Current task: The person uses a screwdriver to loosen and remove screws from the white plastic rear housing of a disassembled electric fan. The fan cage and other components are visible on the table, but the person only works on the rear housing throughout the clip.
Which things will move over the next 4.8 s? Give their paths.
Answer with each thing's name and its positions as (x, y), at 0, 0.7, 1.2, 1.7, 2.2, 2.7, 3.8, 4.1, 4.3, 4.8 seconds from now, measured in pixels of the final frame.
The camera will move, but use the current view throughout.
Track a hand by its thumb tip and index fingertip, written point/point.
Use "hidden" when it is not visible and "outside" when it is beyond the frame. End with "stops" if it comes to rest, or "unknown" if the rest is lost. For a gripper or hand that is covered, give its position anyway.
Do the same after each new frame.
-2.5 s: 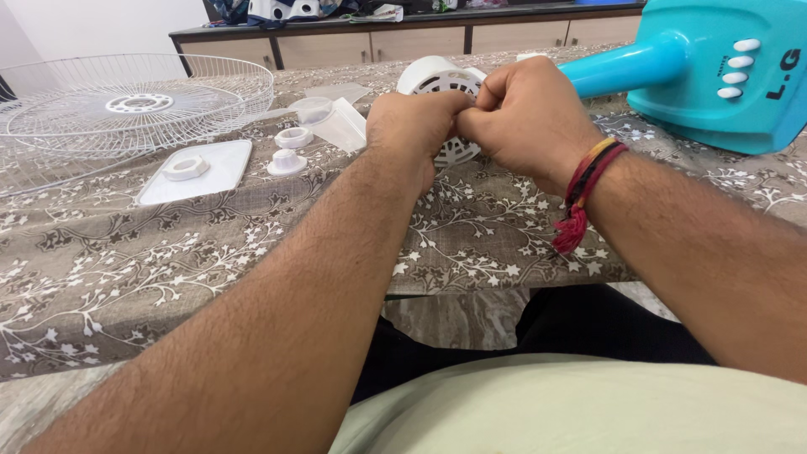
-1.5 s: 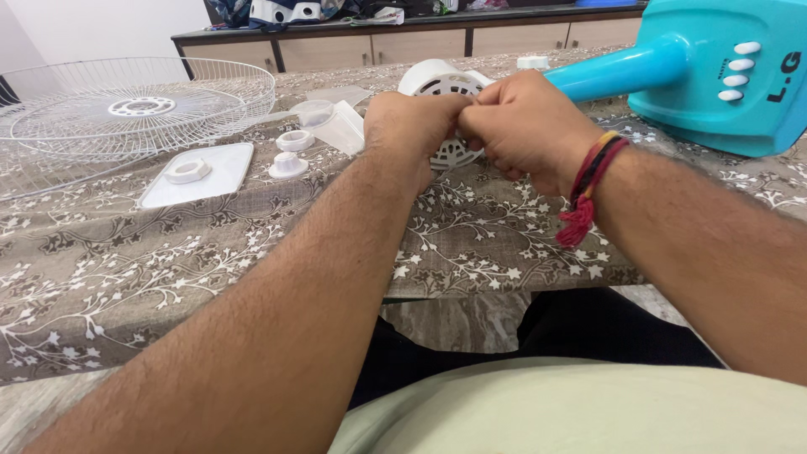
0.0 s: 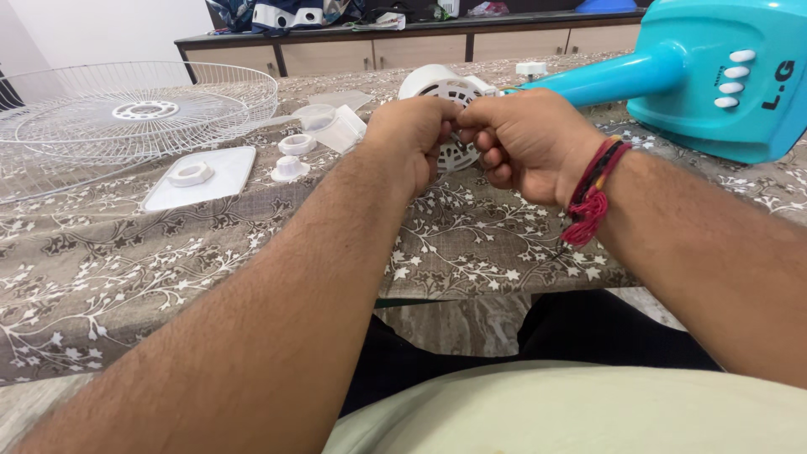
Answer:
thin blue screwdriver: hidden hidden hidden hidden hidden hidden hidden hidden (458, 124) (463, 101)
left hand: (461, 105)/(454, 108) (454, 114)/(449, 114) (456, 107)/(450, 110) (451, 117)/(439, 119) (448, 113)/(436, 118) (458, 108)/(438, 116) (462, 104)/(439, 120) (451, 109)/(445, 117) (465, 100)/(455, 114) (449, 111)/(450, 120)
right hand: (461, 118)/(472, 131) (450, 118)/(464, 134) (458, 116)/(469, 136) (457, 129)/(470, 147) (451, 126)/(469, 150) (458, 117)/(468, 135) (463, 119)/(475, 131) (460, 127)/(470, 144) (457, 131)/(474, 144) (457, 120)/(467, 134)

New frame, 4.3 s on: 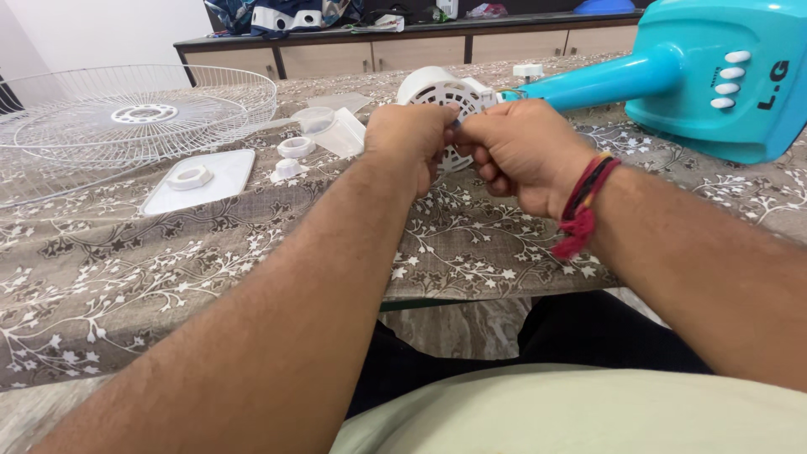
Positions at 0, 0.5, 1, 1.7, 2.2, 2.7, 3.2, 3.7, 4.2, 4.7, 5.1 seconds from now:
thin blue screwdriver: (455, 125) (460, 103) (464, 79) (447, 78) (448, 77) (452, 74) (456, 93) (458, 93) (451, 86) (446, 75) (445, 73)
left hand: (462, 101)/(452, 115) (446, 113)/(447, 121) (429, 104)/(401, 64) (461, 123)/(412, 83) (460, 134)/(414, 74) (455, 122)/(419, 81) (436, 117)/(421, 83) (436, 116)/(421, 87) (436, 115)/(419, 90) (447, 117)/(418, 96) (448, 115)/(419, 93)
right hand: (453, 132)/(471, 145) (454, 121)/(464, 135) (475, 44)/(476, 53) (455, 42)/(453, 49) (459, 48)/(459, 49) (464, 38)/(466, 41) (475, 63)/(478, 63) (478, 65)/(486, 65) (459, 53)/(461, 59) (437, 52)/(440, 57) (437, 51)/(443, 58)

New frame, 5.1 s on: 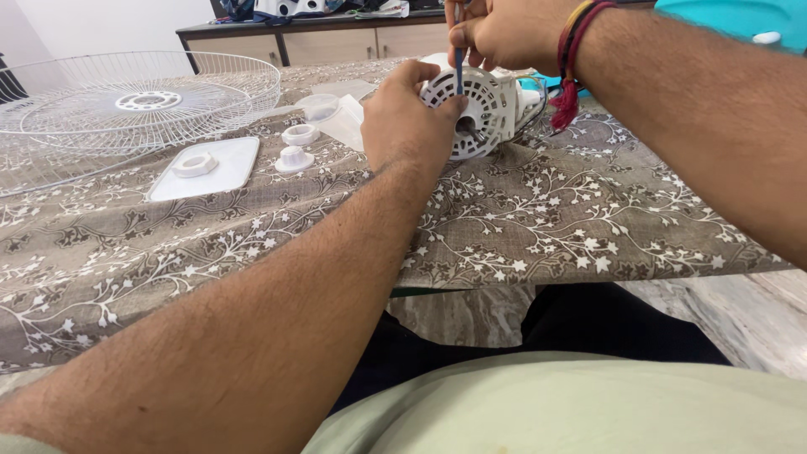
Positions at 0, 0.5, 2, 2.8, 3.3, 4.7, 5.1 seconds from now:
thin blue screwdriver: (459, 59) (459, 75) (491, 70) (490, 104) (491, 108) (482, 111) (502, 95)
right hand: (451, 36)/(457, 43) (473, 43)/(467, 45) (507, 70)/(521, 72) (504, 114)/(513, 110) (511, 118)/(500, 108) (502, 114)/(496, 109) (508, 98)/(502, 102)

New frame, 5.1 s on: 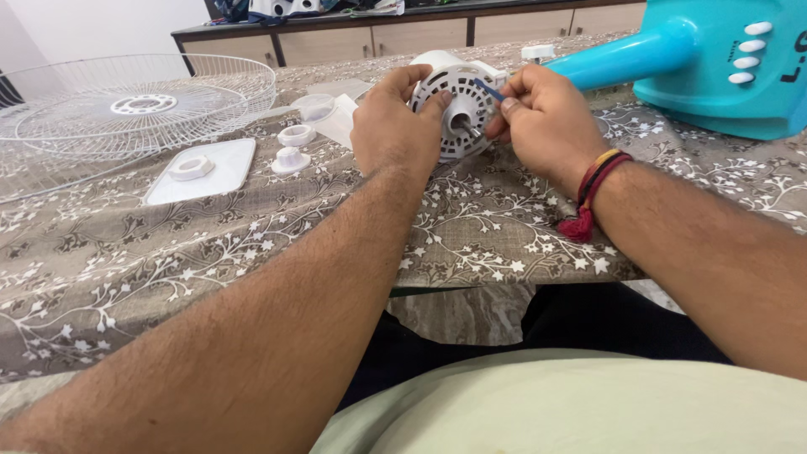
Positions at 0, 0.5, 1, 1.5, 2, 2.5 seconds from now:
thin blue screwdriver: (493, 92) (466, 110) (501, 116) (499, 121) (493, 130) (485, 126)
left hand: (445, 100)/(425, 78) (448, 99)/(424, 78) (440, 97)/(430, 54) (460, 101)/(448, 101) (460, 103)/(446, 106) (459, 102)/(443, 110)
right hand: (499, 95)/(493, 99) (476, 116)/(479, 121) (504, 122)/(512, 130) (500, 130)/(506, 141) (492, 136)/(496, 145) (490, 133)/(494, 144)

